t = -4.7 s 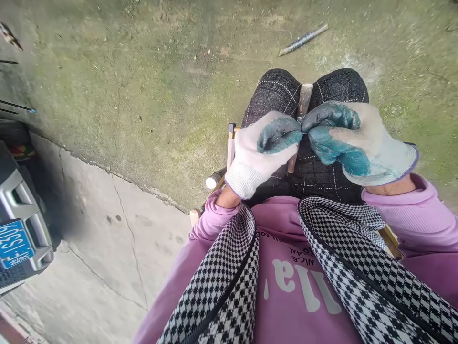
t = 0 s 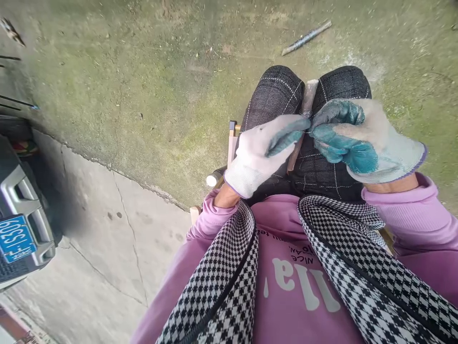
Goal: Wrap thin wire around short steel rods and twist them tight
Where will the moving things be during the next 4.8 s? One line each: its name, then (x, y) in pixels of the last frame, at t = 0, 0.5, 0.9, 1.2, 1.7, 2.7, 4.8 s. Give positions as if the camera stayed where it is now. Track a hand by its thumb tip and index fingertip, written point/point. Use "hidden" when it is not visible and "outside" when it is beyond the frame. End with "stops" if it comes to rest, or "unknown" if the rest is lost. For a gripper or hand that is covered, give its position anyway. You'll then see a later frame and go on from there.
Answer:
long wire-wrapped rod: (301, 125) (303, 124) (304, 125) (304, 125) (304, 126) (305, 127) (375, 97)
thin wire strand: (308, 130) (305, 139) (307, 142) (304, 141) (304, 140) (302, 139) hidden
left hand: (288, 138)/(301, 126) (300, 142)/(301, 144) (313, 133)/(297, 149) (300, 138)/(296, 149) (287, 149)/(298, 151) (292, 145)/(292, 150) (298, 172)/(302, 169)
right hand: (298, 134)/(317, 131) (306, 141)/(306, 139) (311, 145)/(305, 147) (303, 150)/(306, 151) (295, 147)/(325, 146) (296, 148)/(310, 146) outside

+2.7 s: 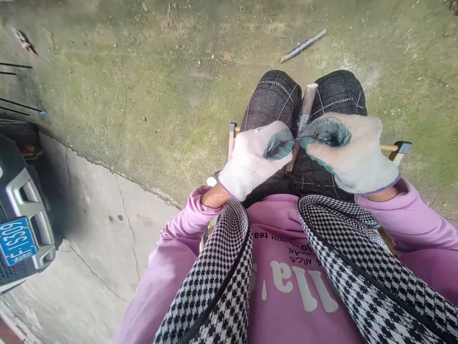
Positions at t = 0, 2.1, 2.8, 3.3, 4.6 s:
long wire-wrapped rod: (301, 127) (367, 99) (410, 5) (322, 53) (295, 61)
left hand: (290, 145)/(289, 150) (297, 172)/(300, 169) (285, 141)/(298, 124) (321, 83)/(314, 76) (292, 90)/(296, 80)
right hand: (293, 147)/(306, 145) outside/(446, 15) outside (317, 4)/(329, 20) (332, 77)/(327, 89)

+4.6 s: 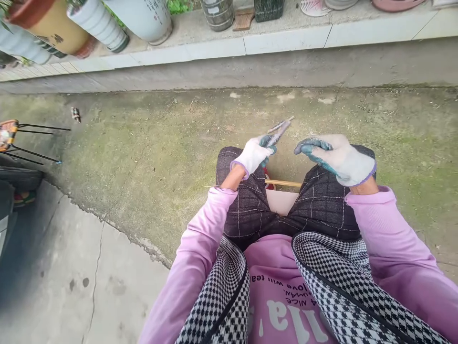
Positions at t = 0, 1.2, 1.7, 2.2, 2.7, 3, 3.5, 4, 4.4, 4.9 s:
long wire-wrapped rod: (275, 138) (243, 127) (224, 133) (215, 141) (218, 143) (237, 149) (259, 169) (262, 174) (261, 174) (254, 175)
thin wire strand: hidden hidden (275, 146) (263, 150) (272, 154) (270, 177) (290, 178) (288, 181) stops
left hand: (276, 153)/(277, 147) (249, 115)/(246, 107) (233, 118)/(227, 111) (219, 126)/(218, 124) (228, 127)/(223, 125) (265, 154)/(255, 155) (285, 179)/(280, 177) (285, 184)/(276, 177) (284, 185)/(275, 181) (283, 186)/(273, 181)
right hand: (297, 148)/(297, 153) (296, 149)/(299, 154) (293, 161)/(296, 160) (289, 166)/(287, 164) (296, 167)/(291, 167) (293, 178)/(286, 178) (296, 180)/(288, 181) (283, 182)/(291, 183) (284, 185)/(291, 183) (279, 184)/(287, 184)

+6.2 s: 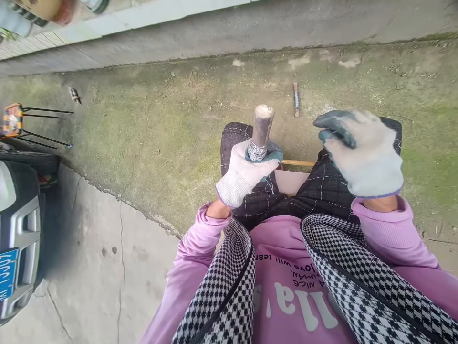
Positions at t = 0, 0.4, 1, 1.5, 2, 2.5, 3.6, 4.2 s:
long wire-wrapped rod: (258, 146) (260, 146) (256, 146) (229, 139) (269, 77) (280, 100) (299, 43) (286, 50)
thin wire strand: (273, 183) (286, 158) (285, 160) (287, 121) (320, 81) hidden hidden hidden
left hand: (283, 157)/(273, 156) (285, 160)/(275, 158) (283, 161)/(272, 159) (255, 116)/(241, 130) (279, 90)/(278, 91) (289, 102)/(293, 103) (301, 54)/(301, 49) (297, 22)/(292, 49)
right hand: (322, 138)/(310, 138) (292, 160)/(279, 156) (288, 164)/(286, 169) (326, 122)/(328, 128) (357, 97)/(346, 81) (303, 114)/(304, 104) (300, 68)/(301, 64) (288, 63)/(296, 69)

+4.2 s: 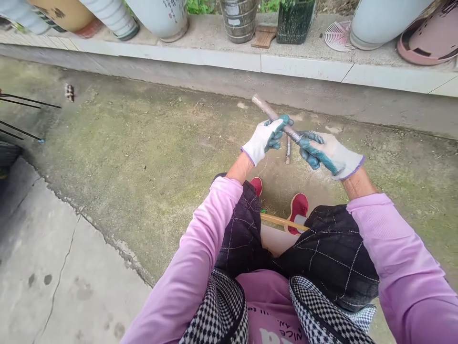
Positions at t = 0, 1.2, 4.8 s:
long wire-wrapped rod: (286, 128) (309, 152) hidden
left hand: (298, 111)/(292, 126) (292, 151)/(292, 153) (288, 150)/(291, 154)
right hand: (287, 143)/(293, 143) (325, 164)/(323, 156) unknown

